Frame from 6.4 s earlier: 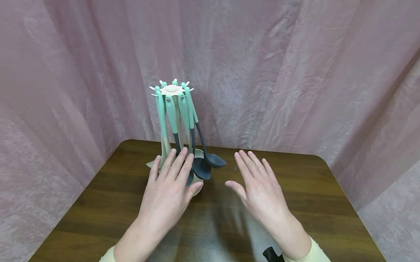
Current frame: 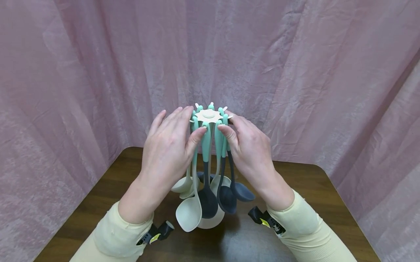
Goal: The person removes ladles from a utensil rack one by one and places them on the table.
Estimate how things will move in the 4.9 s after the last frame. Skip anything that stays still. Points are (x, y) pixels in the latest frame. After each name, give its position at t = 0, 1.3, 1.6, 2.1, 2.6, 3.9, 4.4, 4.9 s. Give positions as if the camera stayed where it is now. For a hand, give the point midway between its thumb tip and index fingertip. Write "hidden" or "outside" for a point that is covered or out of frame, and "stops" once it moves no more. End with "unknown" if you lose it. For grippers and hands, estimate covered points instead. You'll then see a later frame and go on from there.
left hand: (197, 118) (214, 122) (216, 124) (218, 125) (214, 122) (210, 118) stops
right hand: (219, 119) (227, 130) (231, 134) (233, 143) (229, 152) (226, 158) stops

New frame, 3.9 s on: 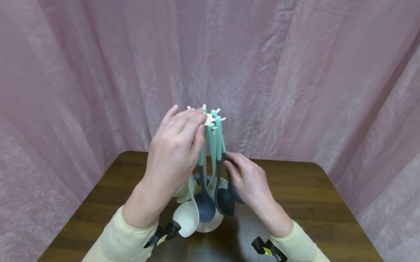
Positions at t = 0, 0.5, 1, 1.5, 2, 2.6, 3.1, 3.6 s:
dark gray ladle with mint handle: (227, 164) (227, 165) (228, 164) (231, 163) (236, 161) (248, 166) (255, 172) (261, 178)
right hand: (221, 160) (221, 160) (223, 159) (226, 157) (231, 157) (242, 161) (249, 169) (255, 173)

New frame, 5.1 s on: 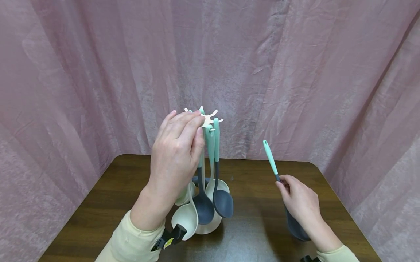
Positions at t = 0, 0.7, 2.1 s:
dark gray ladle with mint handle: hidden (295, 188) (322, 194)

